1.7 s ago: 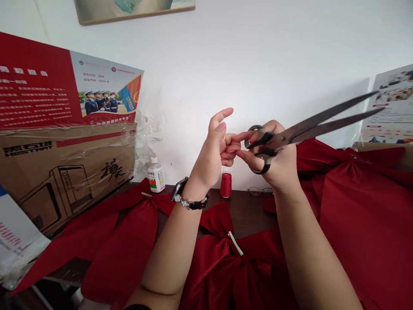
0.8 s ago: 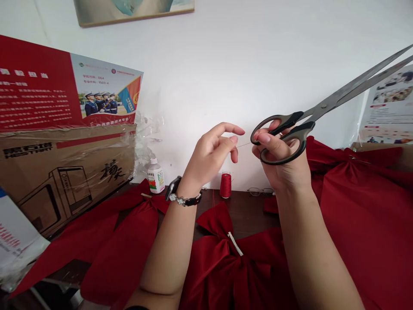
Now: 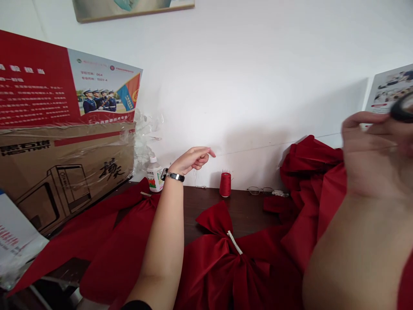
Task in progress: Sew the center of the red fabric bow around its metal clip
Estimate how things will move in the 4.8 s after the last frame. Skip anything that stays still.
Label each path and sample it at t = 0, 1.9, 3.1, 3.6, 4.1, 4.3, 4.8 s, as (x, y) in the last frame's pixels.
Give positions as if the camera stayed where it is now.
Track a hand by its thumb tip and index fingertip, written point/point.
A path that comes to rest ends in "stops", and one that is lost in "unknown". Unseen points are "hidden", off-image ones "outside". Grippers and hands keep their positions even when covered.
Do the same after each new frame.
black-handled scissors: hidden (355, 118) (285, 120) (296, 116) (291, 120) (291, 121) (271, 119)
length of red thread: (277, 145) (256, 144) (246, 157) (237, 152) (241, 172) (237, 167) (218, 121)
left hand: (212, 152)/(212, 159) (217, 130)/(220, 134) (247, 135)/(247, 136) (243, 147)/(240, 151) (252, 152)/(246, 154) (246, 144)/(241, 150) (215, 119)/(211, 126)

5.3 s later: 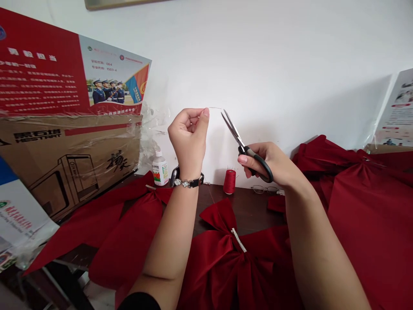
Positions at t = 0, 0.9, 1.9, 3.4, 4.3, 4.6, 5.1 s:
black-handled scissors: (243, 148) (246, 145) (247, 144) (248, 144) (266, 191) (252, 199) (248, 199)
length of red thread: (215, 108) (220, 103) (223, 114) (224, 114) (233, 125) stops
left hand: (211, 107)/(207, 116) (219, 111)/(218, 114) (226, 116)/(223, 121) (226, 112)/(221, 121) (236, 123)/(230, 130) stops
right hand: (234, 160)/(249, 172) (239, 156)/(254, 174) (238, 158)/(257, 167) (243, 157)/(258, 167) (246, 192)/(253, 191) (237, 183)/(237, 180) (234, 174)/(234, 175)

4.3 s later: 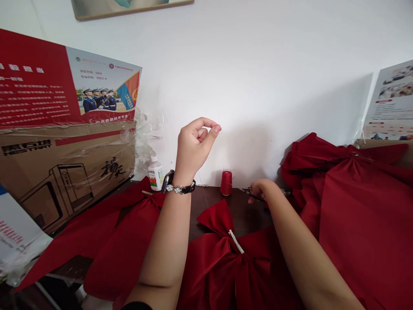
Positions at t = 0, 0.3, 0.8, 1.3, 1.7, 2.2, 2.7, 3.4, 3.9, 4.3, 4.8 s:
black-handled scissors: (250, 193) (240, 201) stops
length of red thread: (221, 128) (222, 129) (223, 129) (221, 122) (222, 117) (249, 120) (253, 119) (252, 120) stops
sewing needle: hidden hidden hidden (233, 175) (237, 134) (254, 127) (258, 127) (257, 127) (256, 128) stops
left hand: (223, 127)/(219, 134) (222, 128)/(218, 134) (224, 128)/(220, 134) (220, 120)/(216, 131) (224, 112)/(219, 128) (247, 118)/(246, 133) (248, 124)/(251, 134) (251, 124)/(251, 136) (251, 122)/(247, 135) (253, 123)/(252, 136) (254, 125)/(252, 139)
right hand: (242, 193)/(249, 191) (233, 184)/(234, 181) (230, 176)/(230, 176) (233, 173)/(235, 175) (233, 141)/(232, 137) (256, 138)/(253, 135) (258, 139)/(256, 137) (258, 142)/(259, 136) stops

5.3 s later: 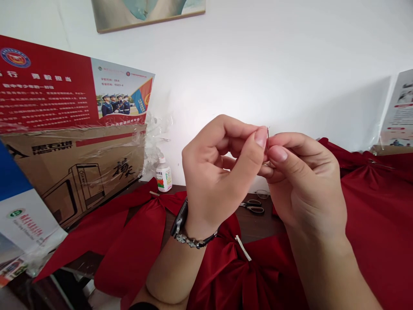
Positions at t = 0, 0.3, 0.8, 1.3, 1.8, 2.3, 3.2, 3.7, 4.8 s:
length of red thread: (268, 129) (269, 127) (261, 134) (266, 133) (311, 145) (294, 138) (285, 136) (279, 134) (290, 161)
sewing needle: (268, 136) (267, 138) (259, 144) (287, 133) (331, 120) (344, 129) (359, 129) (357, 129) (361, 126)
left hand: (271, 129)/(271, 145) (271, 128)/(271, 143) (264, 129)/(255, 144) (244, 132)/(238, 142) (286, 179)/(275, 186) (255, 148)/(247, 156) (211, 139)/(209, 141) (203, 138)/(203, 139) (217, 183)/(213, 181)
right hand: (270, 148)/(271, 144) (269, 147)/(271, 144) (261, 149)/(260, 149) (292, 140)/(297, 131) (329, 129)/(339, 122) (361, 133)/(378, 123) (378, 130)/(396, 119) (375, 129)/(391, 117) (381, 124)/(408, 109)

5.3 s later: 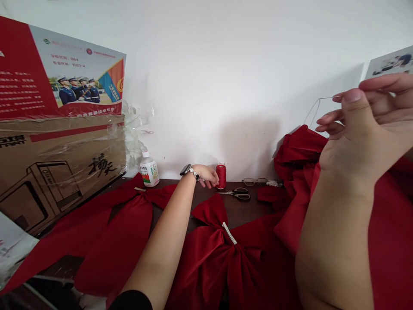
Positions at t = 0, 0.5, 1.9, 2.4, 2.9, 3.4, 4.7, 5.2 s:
length of red thread: (284, 142) (264, 135) (234, 145) (230, 168) (260, 146) (251, 140) (257, 154) (258, 145)
sewing needle: (326, 98) (270, 123) (264, 160) hidden hidden hidden hidden hidden
left hand: (219, 186)/(220, 182) (269, 137)/(286, 145) (171, 100)/(173, 123) (221, 112)/(224, 135) (249, 138)/(260, 141) (244, 136)/(250, 110) (266, 157)/(255, 168) (264, 143)/(251, 157)
right hand: (348, 96)/(368, 89) (282, 116)/(290, 109) (265, 160)/(265, 156) (246, 168)/(246, 165) (264, 130)/(256, 130) (274, 150)/(266, 154) (264, 153)/(265, 160) (262, 151)/(268, 151)

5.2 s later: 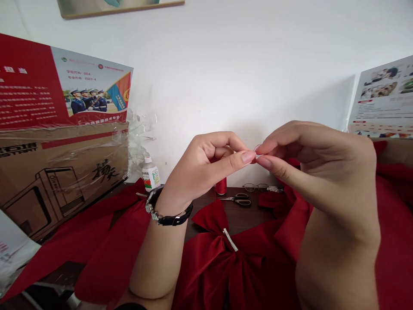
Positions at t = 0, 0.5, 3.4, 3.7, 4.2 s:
length of red thread: (256, 154) (258, 158) (242, 151) (237, 165) (241, 173)
left hand: (261, 153)/(249, 165) (265, 168)/(254, 176) (208, 177)/(203, 178) (232, 153)/(234, 144) (234, 155)/(236, 156)
right hand: (259, 159)/(264, 160) (262, 157)/(265, 165) (263, 142)/(264, 146) (237, 146)/(240, 151) (229, 152)/(233, 156)

